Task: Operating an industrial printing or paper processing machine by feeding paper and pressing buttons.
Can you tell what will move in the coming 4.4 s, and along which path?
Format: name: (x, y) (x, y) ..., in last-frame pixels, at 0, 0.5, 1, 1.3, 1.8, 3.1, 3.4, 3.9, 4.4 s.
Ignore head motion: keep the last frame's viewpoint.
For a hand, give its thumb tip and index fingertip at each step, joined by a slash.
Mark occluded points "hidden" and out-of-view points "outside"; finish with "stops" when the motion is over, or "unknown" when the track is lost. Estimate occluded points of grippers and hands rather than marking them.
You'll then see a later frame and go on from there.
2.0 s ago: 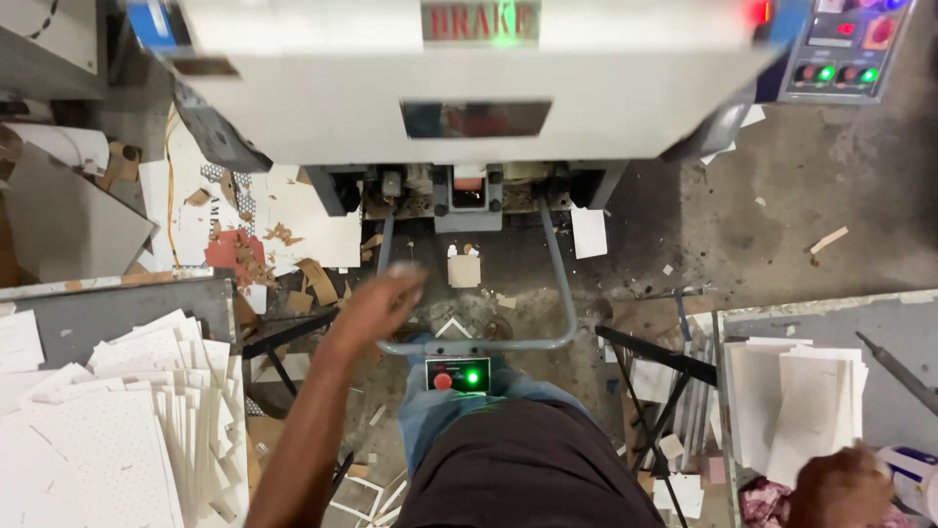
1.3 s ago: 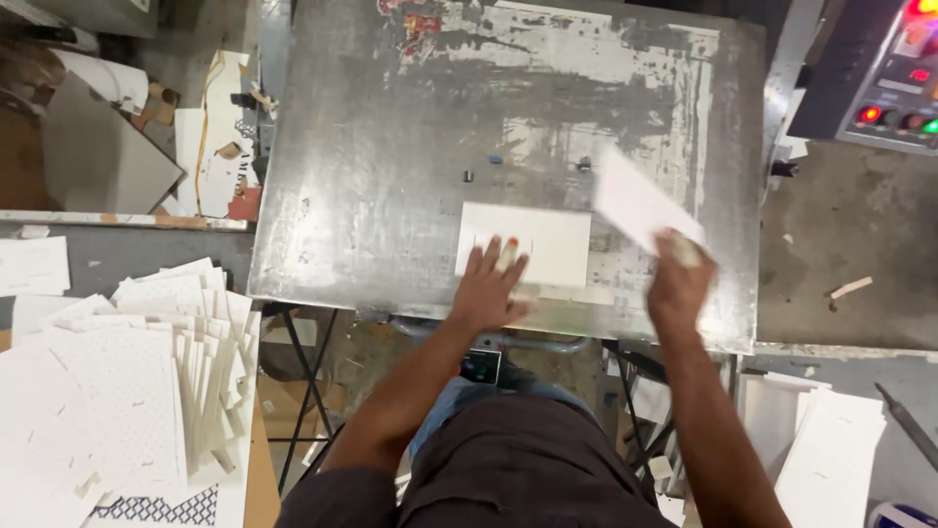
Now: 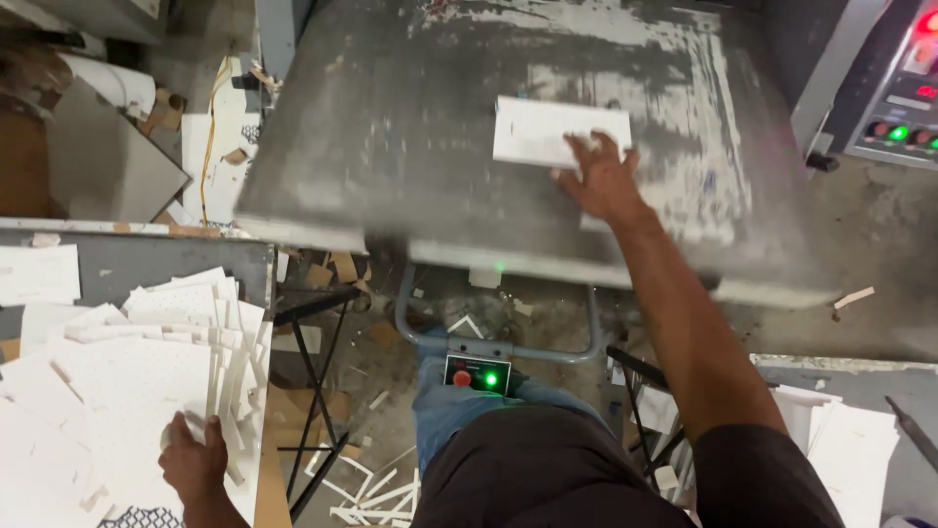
white dotted card: (154, 418) (190, 400) (190, 400) (190, 400) (190, 400) hidden hidden hidden hidden
white dotted card: (561, 133) hidden hidden hidden (594, 98) (159, 335) (160, 417) (177, 400) (177, 400)
white dotted card: (850, 469) (850, 469) (880, 473) (868, 469) outside (551, 204) (558, 187) hidden hidden
left hand: (216, 418)/(180, 412) (307, 358)/(291, 342) (392, 325)/(387, 306) (413, 313)/(414, 294) (569, 209)/(585, 179) (151, 404)/(162, 383) (202, 431)/(185, 428) (244, 393)/(216, 392) (358, 331)/(350, 312)
right hand: (558, 175)/(570, 139) (737, 343)/(767, 340) (818, 496)/(814, 510) (794, 473)/(810, 484) (929, 436)/(934, 417) (555, 247)/(557, 209) (550, 208)/(567, 166) (665, 243)/(673, 241) (807, 466)/(827, 485)

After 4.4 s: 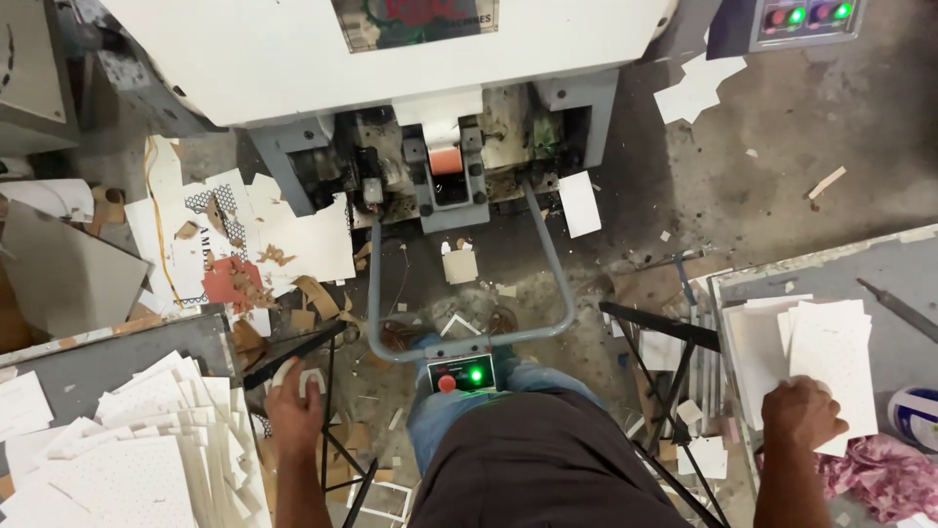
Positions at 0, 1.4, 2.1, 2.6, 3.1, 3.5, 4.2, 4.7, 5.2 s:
white dotted card: hidden (451, 248) (228, 373) (129, 527) (133, 501) stops
white dotted card: (830, 374) (554, 169) (436, 205) (435, 169) hidden hidden hidden (452, 178) (439, 297)
white dotted card: hidden (821, 365) (821, 365) (821, 365) (821, 365) (821, 365) (830, 368) (731, 188) (479, 216)
left hand: (310, 377)/(298, 361) (486, 311)/(463, 261) (233, 430)/(237, 390) (211, 514)/(170, 517) (226, 480)/(193, 484) (326, 385)/(313, 367) (400, 312)/(400, 291) (485, 230)/(460, 185) (439, 335)/(448, 309)
right hand: (782, 381)/(806, 393) (596, 201)/(588, 189) (479, 235)/(463, 219) (446, 200)/(454, 165) (473, 140)/(470, 116) (745, 340)/(817, 331) (854, 391)/(852, 398) (754, 235)/(750, 224) (516, 249)/(493, 232)

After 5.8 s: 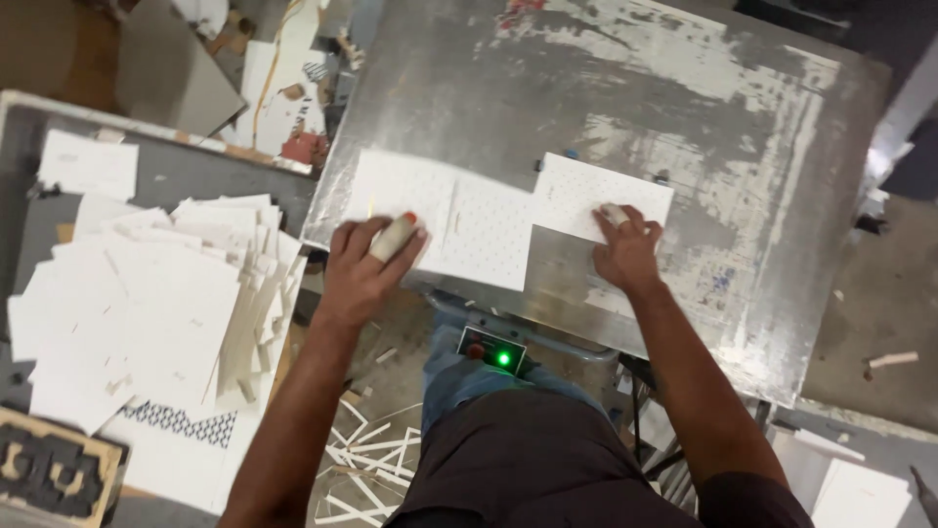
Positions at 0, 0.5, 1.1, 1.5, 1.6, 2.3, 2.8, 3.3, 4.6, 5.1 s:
white dotted card: (443, 220) (365, 144) (171, 334) (182, 329) (190, 324) (190, 324) (190, 324) (190, 324) (190, 324) hidden
white dotted card: (601, 204) (651, 118) (651, 118) (651, 118) (651, 118) (651, 118) (591, 232) (501, 293) (342, 124) (132, 301)
white dotted card: (857, 502) (857, 502) (857, 502) outside outside outside (747, 208) (605, 202) hidden hidden
left hand: (405, 255)/(423, 233) (365, 172)/(358, 164) (210, 361)/(190, 346) (229, 338)/(195, 335) (233, 324)/(201, 316) (576, 212)/(596, 183) (566, 300)/(566, 245) (450, 304)/(474, 288) (324, 162)/(323, 152) (155, 340)/(146, 328)
right hand: (598, 247)/(595, 216) (722, 176)/(746, 142) (788, 447)/(847, 456) outside outside outside (725, 255)/(723, 241) (601, 244)/(592, 222) unknown

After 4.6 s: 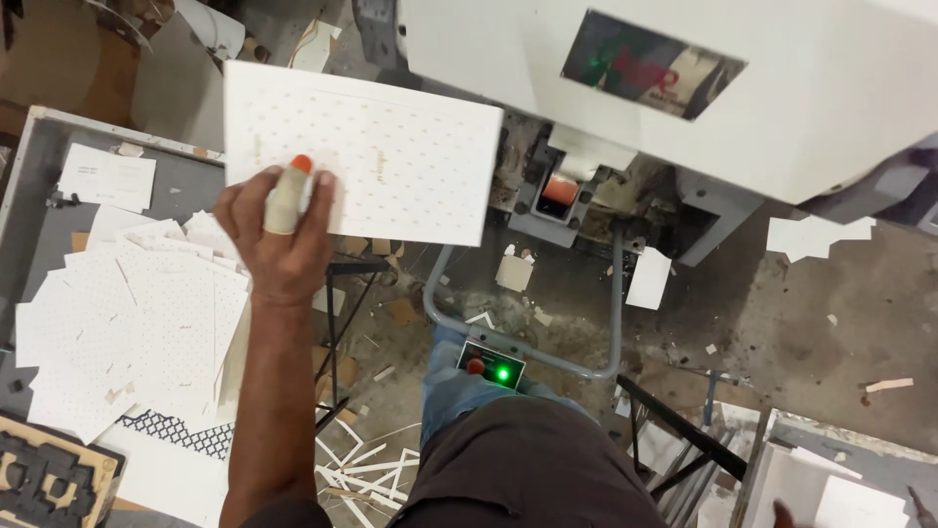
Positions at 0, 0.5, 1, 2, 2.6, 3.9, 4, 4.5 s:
white dotted card: (361, 154) (137, 322) (179, 338) (179, 338) (179, 338) hidden hidden hidden
white dotted card: hidden hidden hidden (551, 305) (364, 263) (175, 337) stops
white dotted card: (857, 506) (857, 506) outside (612, 236) (584, 219) hidden hidden hidden
white dotted card: hidden hidden (854, 520) (854, 520) (854, 520) outside outside outside
left hand: (331, 186)/(330, 177) (155, 362)/(145, 350) (265, 301)/(233, 286) (516, 344)/(528, 318) (326, 299)/(331, 285) (304, 319)/(297, 300) (321, 310)/(319, 290) (431, 253)/(438, 234)

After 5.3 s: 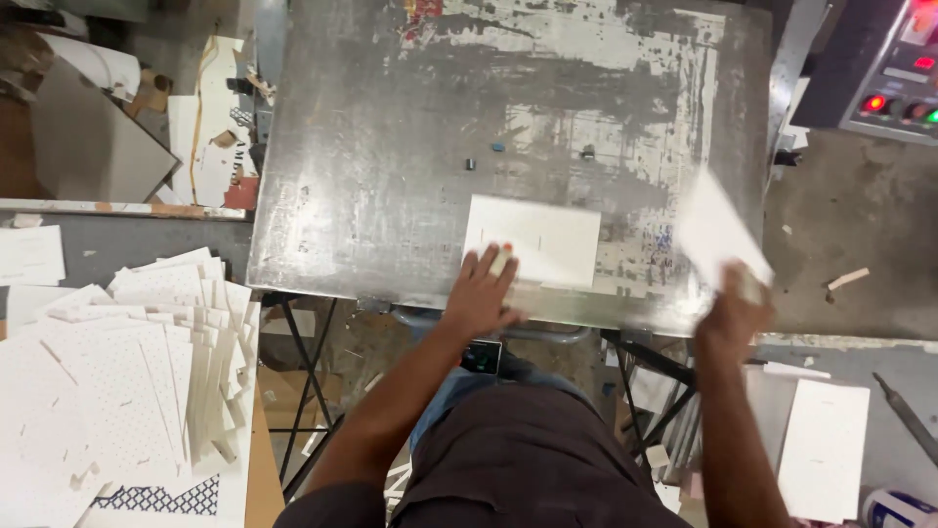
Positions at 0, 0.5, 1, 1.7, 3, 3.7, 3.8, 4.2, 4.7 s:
white dotted card: (532, 241) (365, 297) (72, 403) (97, 408) (97, 408) (97, 408) (97, 408) (97, 408) hidden
white dotted card: (723, 242) (521, 199) (530, 188) hidden (563, 65) (478, 295) (455, 304) (227, 302) (136, 388)
white dotted card: (824, 449) (824, 449) (824, 449) (824, 449) (910, 386) (535, 214) (527, 207) (524, 198) (550, 154)
left hand: (523, 314)/(512, 260) (332, 328)/(350, 298) (122, 440)/(111, 431) (225, 391)/(206, 378) (521, 206)/(542, 186) (456, 341)/(467, 306) (429, 338)/(443, 310) (199, 353)/(206, 334) (169, 414)/(141, 409)
right hand: (729, 286)/(731, 271) (538, 235)/(525, 213) (517, 218)/(533, 174) (734, 354)/(770, 346) (882, 439)/(878, 434) (552, 249)/(538, 228) (542, 244)/(530, 223) (538, 234)/(524, 211) (547, 188)/(560, 149)

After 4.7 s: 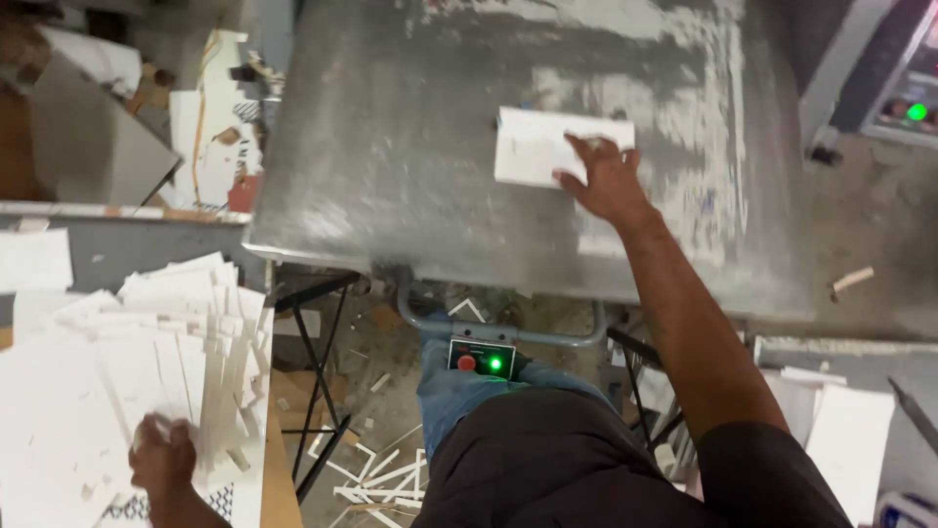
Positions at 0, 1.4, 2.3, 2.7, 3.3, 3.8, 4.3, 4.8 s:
white dotted card: (147, 396) (132, 410) (132, 410) (132, 410) hidden hidden hidden hidden
white dotted card: (564, 150) hidden (536, 233) (464, 318) (92, 396) (127, 400) (124, 410) (124, 410)
white dotted card: (847, 455) (853, 450) (598, 190) (537, 193) (544, 197) (577, 37) stops
left hand: (179, 419)/(151, 415) (376, 308)/(376, 287) (534, 309)/(518, 254) (440, 343)/(452, 313) (103, 446)/(90, 428) (175, 436)/(144, 427) (281, 356)/(278, 335) (336, 320)/(338, 297)
right hand: (558, 184)/(572, 143) (817, 471)/(818, 488) (620, 235)/(604, 216) (556, 228)/(541, 210) (535, 226)/(549, 186) (737, 237)/(748, 221) (797, 459)/(816, 472) (809, 462)/(820, 480)

